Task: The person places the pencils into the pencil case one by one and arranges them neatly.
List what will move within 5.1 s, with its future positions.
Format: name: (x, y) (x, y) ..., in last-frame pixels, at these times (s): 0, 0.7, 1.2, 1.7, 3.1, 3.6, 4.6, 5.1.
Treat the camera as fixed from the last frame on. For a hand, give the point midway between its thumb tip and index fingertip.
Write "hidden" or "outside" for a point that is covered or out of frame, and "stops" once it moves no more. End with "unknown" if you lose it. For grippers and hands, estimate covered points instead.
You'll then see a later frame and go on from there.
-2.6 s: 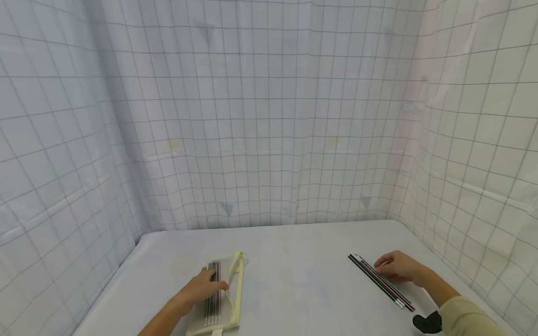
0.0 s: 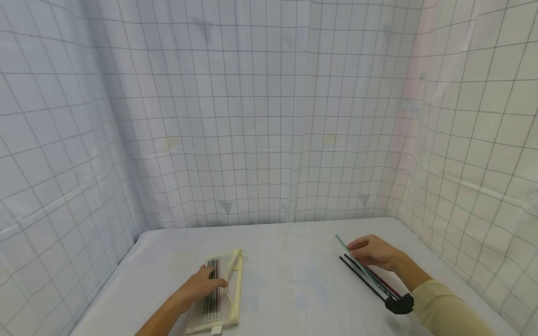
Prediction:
teal pencil: (356, 260) (339, 263) (325, 264) (307, 269) (255, 284) (237, 288) hidden hidden
right hand: (340, 251) (322, 253) (309, 255) (291, 260) (242, 275) (225, 275) (216, 276) (223, 270)

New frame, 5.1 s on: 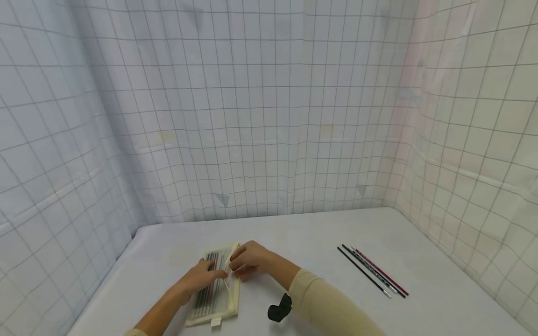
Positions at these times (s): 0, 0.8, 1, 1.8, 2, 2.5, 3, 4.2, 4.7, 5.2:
red pencil: (381, 271) (381, 271) (381, 271) (381, 271) (381, 271) (381, 271) (381, 271) (382, 270) (382, 268) (370, 256)
right hand: (222, 264) (250, 253) (258, 251) (288, 245) (295, 244) (310, 241) (332, 240) (362, 259) (361, 257) (349, 246)

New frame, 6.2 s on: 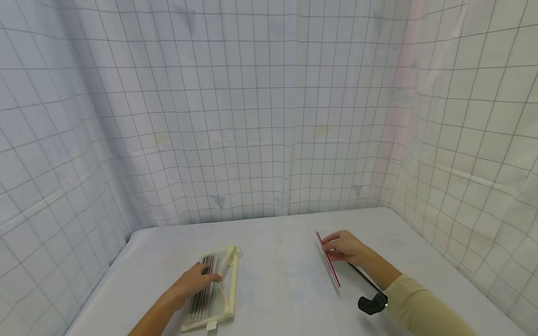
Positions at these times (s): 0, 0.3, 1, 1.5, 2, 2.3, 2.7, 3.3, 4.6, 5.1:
red pencil: (328, 259) (315, 260) (287, 269) (264, 275) (241, 280) (234, 285) (233, 287) hidden hidden hidden
right hand: (313, 246) (301, 249) (273, 257) (250, 264) (228, 268) (223, 273) (221, 274) (211, 271) (239, 263) (257, 258)

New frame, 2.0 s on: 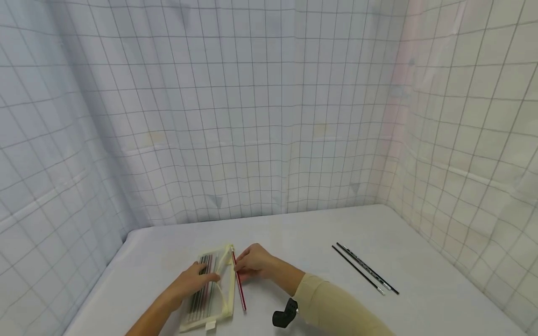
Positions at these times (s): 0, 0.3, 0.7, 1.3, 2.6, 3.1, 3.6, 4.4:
right hand: (226, 268) (221, 273) (219, 274) (208, 271) (237, 263) (255, 257) (276, 248) (306, 246)

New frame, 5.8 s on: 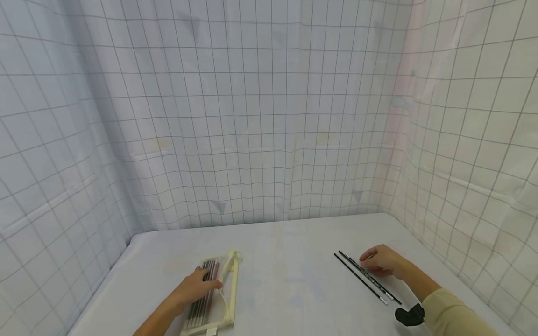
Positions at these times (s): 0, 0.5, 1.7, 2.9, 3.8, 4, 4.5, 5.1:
black patterned pencil: (374, 279) (375, 279) (367, 262) (311, 266) (272, 277) (258, 284) (235, 287) hidden
right hand: (352, 263) (353, 265) (344, 248) (293, 250) (255, 262) (241, 267) (222, 271) (212, 274)

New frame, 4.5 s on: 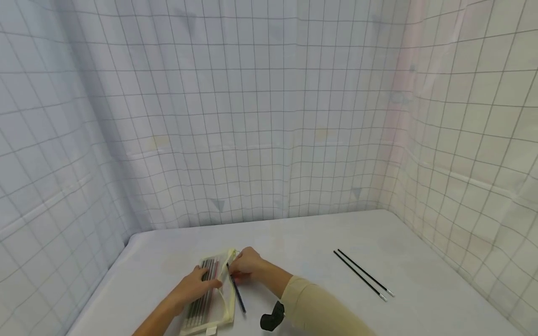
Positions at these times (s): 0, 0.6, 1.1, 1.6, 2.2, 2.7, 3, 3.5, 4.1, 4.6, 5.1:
dark green pencil with white eraser: (365, 273) (365, 273) (365, 273) (365, 273) (365, 273) (365, 273) (365, 273) (365, 273) (365, 273) (367, 269) (365, 262)
right hand: (222, 271) (212, 275) (214, 273) (224, 267) (248, 261) (271, 257) (286, 256) (317, 253) (350, 261) (352, 265) (350, 258)

